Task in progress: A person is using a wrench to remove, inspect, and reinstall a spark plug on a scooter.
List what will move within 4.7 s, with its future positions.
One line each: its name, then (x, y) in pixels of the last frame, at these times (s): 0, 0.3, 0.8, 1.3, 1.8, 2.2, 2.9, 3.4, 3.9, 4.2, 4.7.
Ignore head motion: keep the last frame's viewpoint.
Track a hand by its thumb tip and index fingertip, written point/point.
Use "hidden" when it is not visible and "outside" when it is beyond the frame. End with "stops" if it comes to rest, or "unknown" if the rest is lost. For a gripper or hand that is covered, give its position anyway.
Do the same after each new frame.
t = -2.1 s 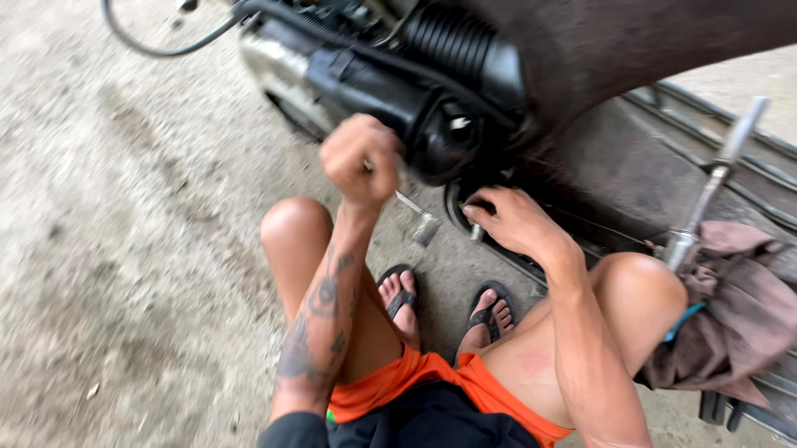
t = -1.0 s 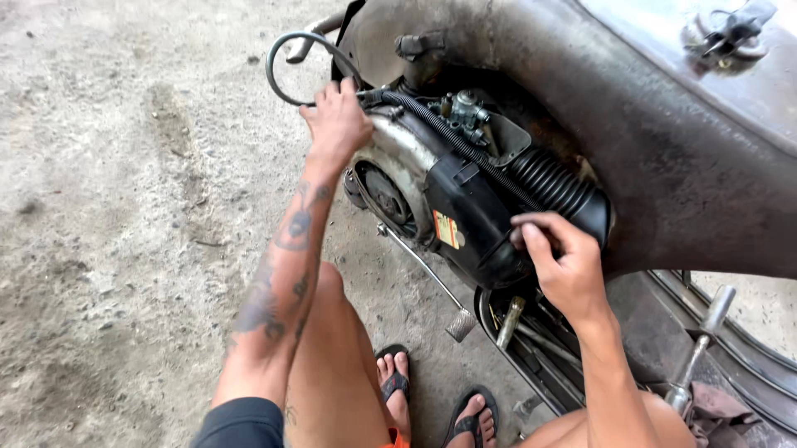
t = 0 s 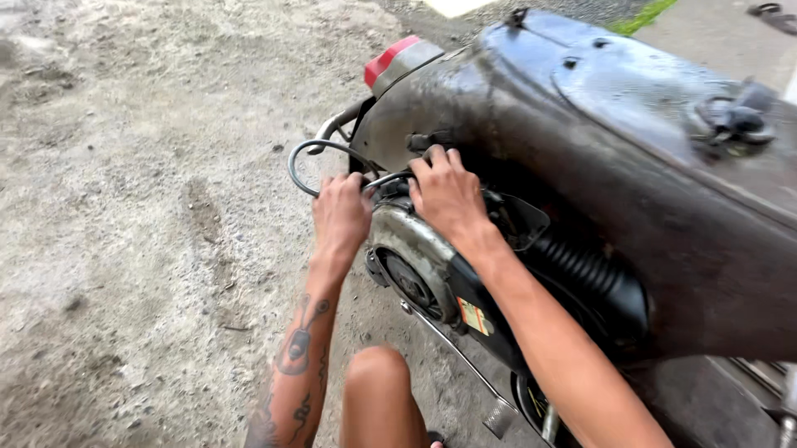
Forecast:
grey ignition cable: (293, 168) (297, 166) (276, 147) (310, 213) (442, 266) (459, 207) (484, 271) (489, 277) (476, 268) (469, 262) (478, 267)
black spark plug cap: (426, 159) (438, 183) (460, 229) (487, 284) (584, 421) (616, 390) (619, 375) (622, 379) (621, 381) (607, 389) (625, 384)
left hand: (374, 193)/(367, 191) (375, 186)/(370, 183) (321, 160)/(328, 158) (400, 267)/(391, 248) (473, 285)/(471, 284) (492, 254)/(521, 225) (591, 370)/(601, 343) (581, 367)/(583, 351) (578, 367)/(575, 354) (575, 367)/(577, 356) (587, 375)/(580, 360)
right hand: (411, 182)/(414, 169) (405, 189)/(397, 177) (384, 139)/(371, 140) (475, 292)/(477, 277) (595, 394)/(558, 406) (610, 357)/(571, 375) (630, 374)/(591, 381) (636, 386)/(610, 364) (676, 373)/(611, 367) (626, 380)/(599, 406) (624, 391)/(626, 373)

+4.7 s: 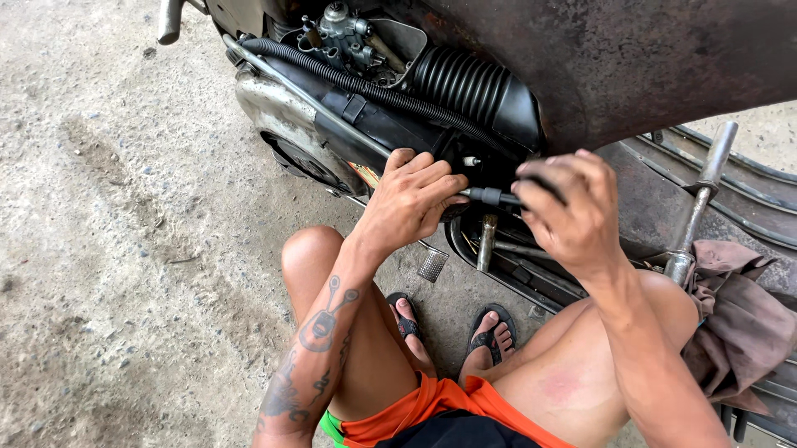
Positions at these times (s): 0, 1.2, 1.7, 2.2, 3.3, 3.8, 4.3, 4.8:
black spark plug cap: (513, 197) (497, 221) (500, 217) (495, 229) (487, 216) (505, 214) (505, 218) (492, 229)
left hand: (469, 198)/(464, 186) (463, 209)/(461, 198) (465, 211)/(454, 201) (461, 210)/(453, 200) (469, 211)/(462, 202) (469, 208)/(465, 195) (469, 211)/(463, 200) (467, 214)/(462, 205)
right hand: (511, 204)/(514, 185) (500, 203)/(520, 229) (495, 225)/(525, 218) (492, 222)/(493, 238) (482, 234)/(505, 212) (508, 201)/(498, 217) (516, 252)/(491, 190) (459, 248)/(462, 249)

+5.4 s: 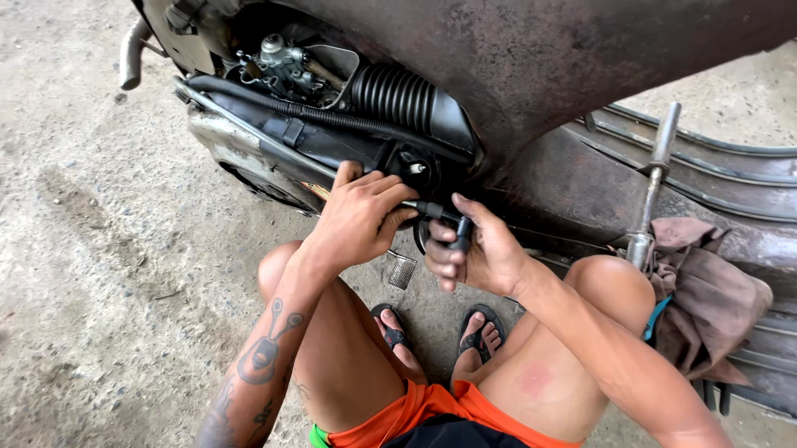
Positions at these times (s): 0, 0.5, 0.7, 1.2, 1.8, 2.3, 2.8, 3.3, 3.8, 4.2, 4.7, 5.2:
grey ignition cable: (274, 142) (272, 144) (271, 145) (273, 143) (267, 143) (265, 145) (265, 148) (275, 145) (273, 144) (269, 144) (252, 160) (208, 161)
black spark plug cap: (452, 221) (442, 234) (447, 220) (434, 217) (452, 223) (456, 225) (456, 220) (433, 229) (445, 256) (521, 270) (500, 279) (474, 283)
left hand: (423, 214)/(411, 207) (415, 210)/(410, 211) (419, 212)/(408, 212) (419, 217)/(405, 218) (431, 234)/(426, 203) (429, 236)/(421, 215) (432, 231)/(417, 208) (430, 191)/(412, 201) (440, 204)/(408, 210) (442, 201)/(410, 205) (436, 209)/(409, 215) (424, 228)/(450, 232)
right hand: (454, 192)/(448, 237) (454, 222)/(435, 253) (439, 228)/(434, 245) (445, 212)/(433, 199) (466, 208)/(451, 254) (446, 225)/(458, 231) (453, 214)/(442, 225) (417, 232)/(445, 247) (437, 266)/(466, 269) (518, 286)/(506, 290) (500, 294)/(479, 301) (475, 293)/(453, 308)

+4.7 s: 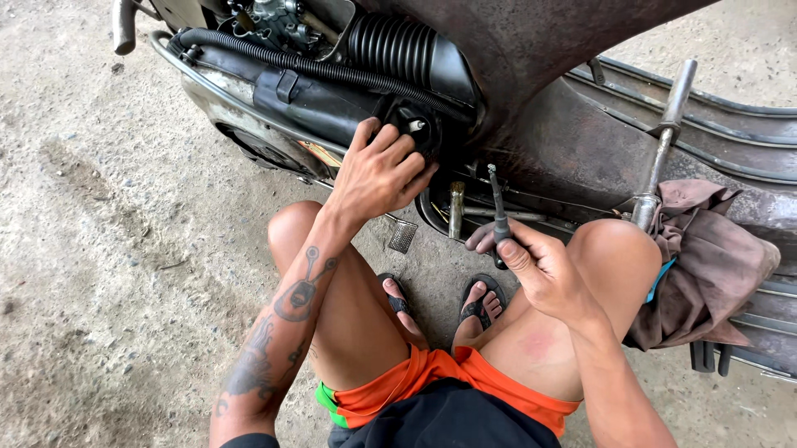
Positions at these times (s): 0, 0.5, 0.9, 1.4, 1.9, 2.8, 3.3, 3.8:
grey ignition cable: (249, 115) (204, 115) stops
black spark plug cap: (502, 231) (475, 232) (468, 224) (452, 163) (467, 182) (458, 173) (461, 180) (448, 183)
left hand: (437, 163)/(410, 170) (423, 169)/(450, 174) (449, 171)/(459, 164) (443, 142)/(448, 132) (460, 151)/(464, 137) (444, 138)/(448, 131) (455, 145)/(454, 139) (442, 136)/(437, 152)
right hand: (501, 245)/(481, 254) (476, 242)/(454, 259) (473, 234)/(460, 265) (452, 158)/(447, 187) (468, 174)/(446, 198) (466, 168)/(457, 173) (461, 167)/(457, 183) (450, 170)/(442, 178)

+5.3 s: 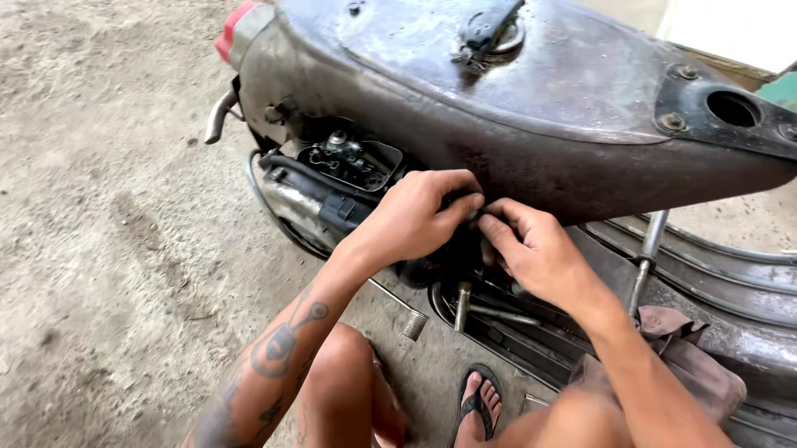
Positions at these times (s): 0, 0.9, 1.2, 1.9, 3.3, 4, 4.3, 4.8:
grey ignition cable: (268, 212) (268, 212) (268, 212) (269, 203) (231, 256) (237, 237) (237, 231) (224, 232)
black spark plug cap: (483, 240) (458, 268) (446, 261) (444, 268) (359, 295) (379, 292) (390, 297) (395, 283)
left hand: (477, 194)/(478, 206) (451, 247)/(455, 251) (415, 272)/(409, 264) (314, 251)/(313, 248) (327, 273)/(318, 280) (364, 269)/(344, 282) (360, 261)/(335, 282) (363, 274)/(349, 271)
right hand: (486, 218)/(473, 230) (460, 269)/(455, 273) (450, 262)/(445, 267) (441, 273)/(436, 274) (333, 312)/(334, 294) (375, 296)/(364, 292) (366, 296)/(378, 307) (378, 285)/(379, 271)

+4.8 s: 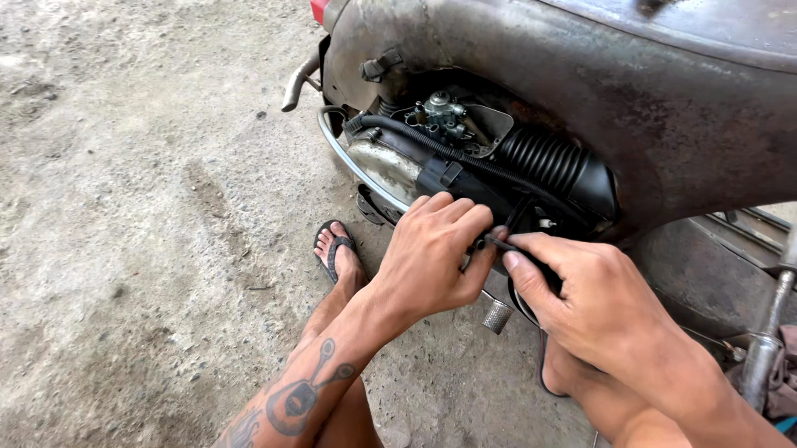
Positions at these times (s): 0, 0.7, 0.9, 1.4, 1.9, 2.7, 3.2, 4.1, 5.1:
grey ignition cable: (357, 172) (350, 167) (358, 167) (333, 164) (331, 165) (336, 159) (343, 158) (356, 192) (356, 192)
black spark plug cap: (529, 261) (549, 241) (578, 235) (579, 254) (567, 243) (552, 242) (537, 235) (609, 241) hidden
left hand: (493, 245)/(477, 240) (491, 214)/(493, 210) (511, 217)/(517, 186) (473, 218)/(491, 182) (467, 221)/(480, 195) (499, 234)/(506, 186) (498, 214)/(496, 209) (542, 234)/(569, 207) (526, 234)/(517, 230)
right hand: (511, 261)/(504, 246) (532, 253)/(519, 213) (552, 237)/(536, 207) (557, 264)/(559, 233) (544, 254)/(549, 222) (561, 226)/(533, 231) (537, 254)/(519, 222) (572, 231)/(566, 187) (543, 208)/(538, 254)

